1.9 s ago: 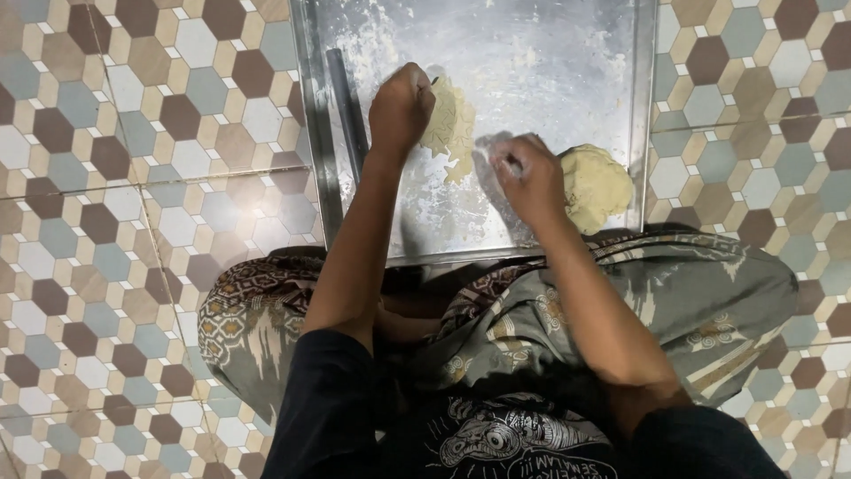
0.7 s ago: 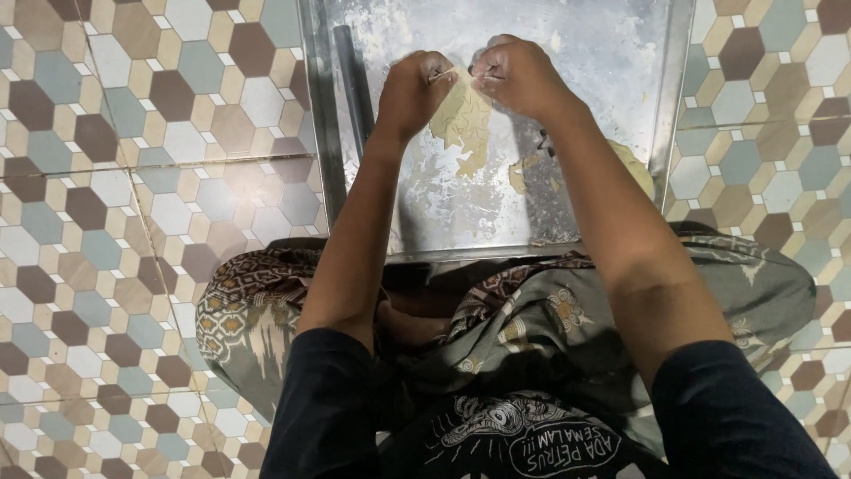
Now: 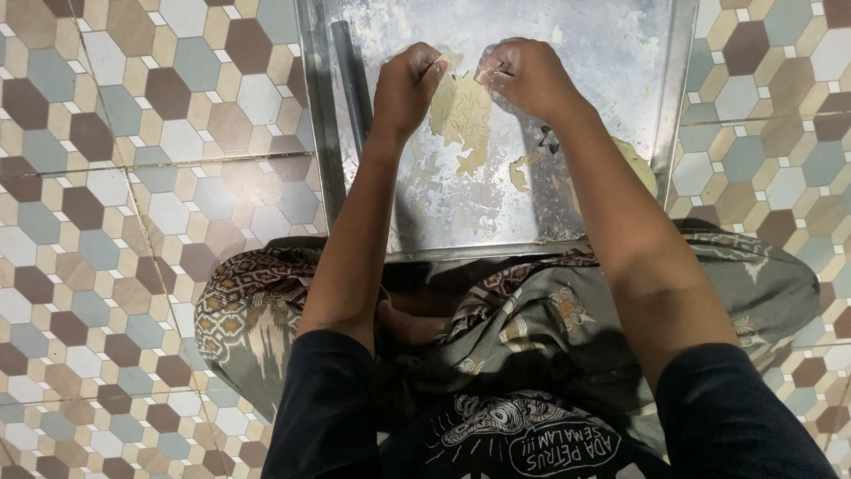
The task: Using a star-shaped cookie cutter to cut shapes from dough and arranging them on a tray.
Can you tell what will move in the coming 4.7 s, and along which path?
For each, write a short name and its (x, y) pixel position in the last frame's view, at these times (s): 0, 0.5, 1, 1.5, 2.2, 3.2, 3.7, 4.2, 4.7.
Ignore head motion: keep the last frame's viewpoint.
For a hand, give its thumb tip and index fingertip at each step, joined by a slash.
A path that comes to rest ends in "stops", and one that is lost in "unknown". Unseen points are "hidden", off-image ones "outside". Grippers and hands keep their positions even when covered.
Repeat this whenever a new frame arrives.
small thin metal blade: (501, 72) (517, 70) (564, 135) (554, 157) (540, 184) stops
left hand: (442, 66)/(440, 73) (435, 60)/(434, 70) (458, 108)/(460, 111) (477, 169)/(472, 147) (439, 134)/(436, 119) (443, 121)/(434, 108) (442, 113)/(434, 107) (444, 127)/(437, 118) (463, 124)/(455, 117)
right hand: (488, 82)/(486, 79) (499, 77)/(494, 71) (540, 136)/(540, 131) (540, 180)/(535, 168) (527, 182)/(528, 172) (529, 184)/(525, 176) (527, 186)/(523, 177) (529, 186)/(524, 178) (527, 181)/(524, 169)

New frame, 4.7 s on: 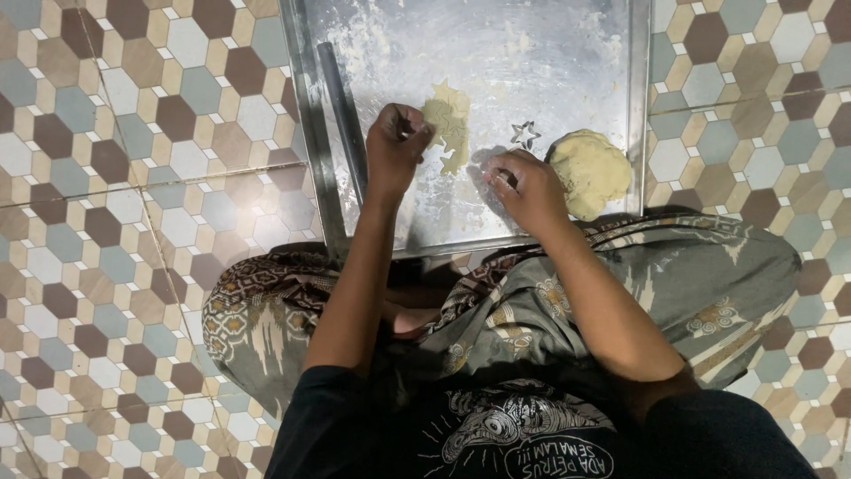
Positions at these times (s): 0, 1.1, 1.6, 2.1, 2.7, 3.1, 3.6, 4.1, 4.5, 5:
small thin metal blade: (507, 177) hidden (477, 99) (479, 96) (476, 98) (478, 105) (481, 107) (474, 103) (471, 103) (455, 113)
left hand: (428, 129)/(420, 122) (388, 165)/(383, 148) (388, 169)/(382, 152) (389, 169)/(383, 152) (393, 167)/(387, 149) (421, 98)/(434, 69) (408, 111)/(438, 86) (433, 108)/(434, 108) (431, 94)/(432, 99) (436, 110)/(433, 113)
right hand: (492, 176)/(488, 166) (477, 118)/(471, 94) (465, 104)/(473, 102) (465, 104)/(469, 103) (463, 107)/(466, 104) (465, 111)/(465, 107) (462, 114)/(463, 109) (456, 111)/(458, 107) (461, 111)/(454, 106) (451, 126)/(457, 124)

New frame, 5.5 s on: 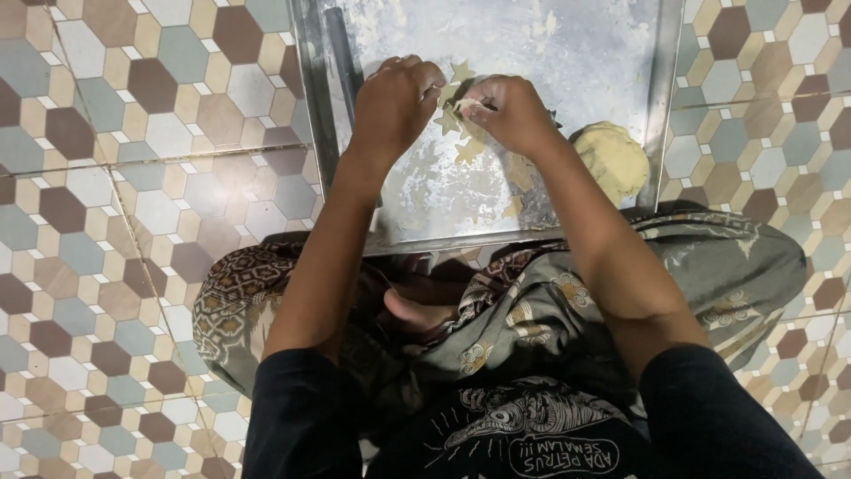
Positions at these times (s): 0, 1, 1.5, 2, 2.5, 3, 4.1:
small thin metal blade: (484, 104) (487, 107) (502, 91) hidden hidden hidden (495, 141)
thin sheet of dough trimmings: (465, 110) (467, 110) (481, 87) (501, 99) (522, 155) (523, 153) hidden
left hand: (430, 91)/(434, 86) (448, 114)/(444, 116) (444, 96)/(448, 80) (466, 115)/(471, 99) (434, 194)/(436, 186) (450, 184)/(451, 168) (447, 169)/(449, 154)
right hand: (468, 113)/(467, 101) (471, 116)/(468, 98) (478, 100)/(476, 85) (500, 111)/(495, 102) (526, 174)/(531, 167) (486, 173)/(489, 151) (486, 143)/(490, 144)

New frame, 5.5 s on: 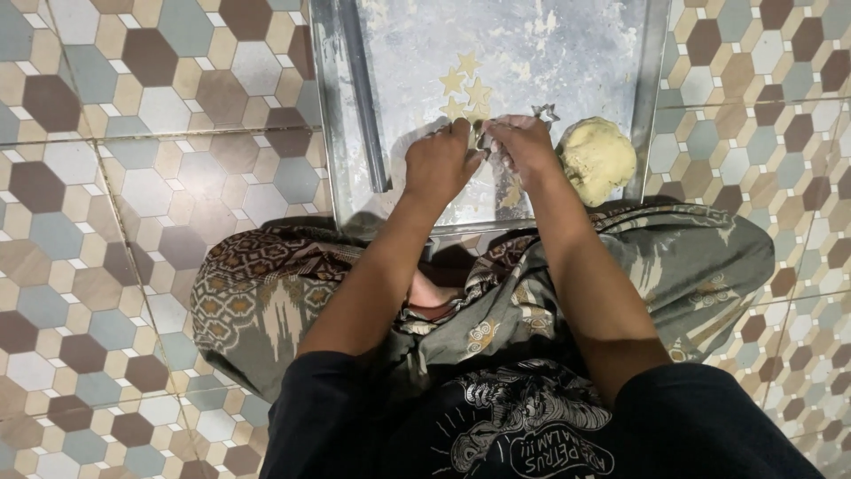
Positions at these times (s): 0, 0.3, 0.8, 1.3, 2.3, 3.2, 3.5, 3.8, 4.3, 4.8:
left hand: (473, 156)/(458, 142) (480, 145)/(467, 137) (483, 153)/(472, 144) (491, 152)/(489, 136) (483, 116)/(480, 119) (461, 70)/(460, 48) (443, 118)/(439, 94) (403, 164)/(401, 144) (415, 130)/(414, 112) (415, 132)/(416, 115)
right hand: (488, 124)/(490, 132) (492, 124)/(491, 133) (494, 124)/(496, 131) (499, 121)/(498, 132) (516, 119)/(513, 124) (532, 134)/(542, 144) (524, 136)/(519, 121) (502, 121)/(500, 107) (491, 127)/(497, 112) (485, 111)/(491, 108)

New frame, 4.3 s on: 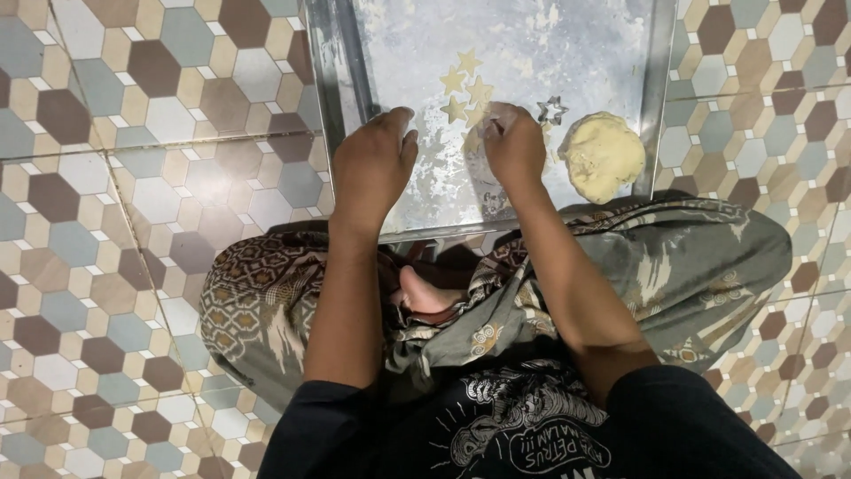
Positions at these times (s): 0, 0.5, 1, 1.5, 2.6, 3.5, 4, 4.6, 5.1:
small thin metal blade: (496, 126) (499, 108) (513, 102) (508, 91) (530, 132) (488, 100) (487, 89) (487, 93) (513, 125)
star-shaped dough piece: (480, 90) (480, 90) (480, 90) (480, 90) (480, 90) (480, 90) (480, 90) (461, 96) (485, 139)
left hand: (410, 135)/(408, 116) (411, 137)/(411, 120) (410, 140)/(407, 120) (411, 140)/(409, 121) (421, 135)/(417, 134) (413, 126)/(416, 124) (414, 128)/(410, 124) (415, 124)/(414, 103) (471, 139)/(473, 129)
right hand: (490, 127)/(496, 111) (484, 109)/(491, 106) (494, 105)/(494, 101) (492, 96)/(502, 86) (514, 129)/(514, 121) (486, 103)/(481, 89) (479, 96)/(485, 96) (472, 98)/(472, 97) (491, 125)/(487, 130)

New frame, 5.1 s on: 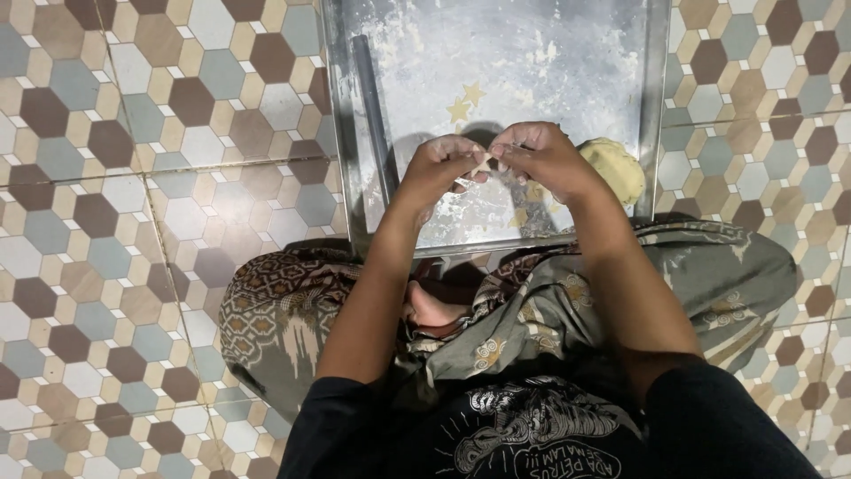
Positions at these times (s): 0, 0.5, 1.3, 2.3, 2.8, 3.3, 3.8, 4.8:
small thin metal blade: (520, 148) (563, 175) (559, 161) (545, 161) stops
star-shaped dough piece: (489, 161) (494, 62) outside stops
left hand: (480, 161)/(482, 152) (451, 68)/(449, 63) outside outside outside outside outside outside
right hand: (498, 148)/(495, 153) (546, 174)/(540, 161) (539, 160)/(533, 149) (528, 164)/(524, 148) (532, 171)/(525, 149) stops

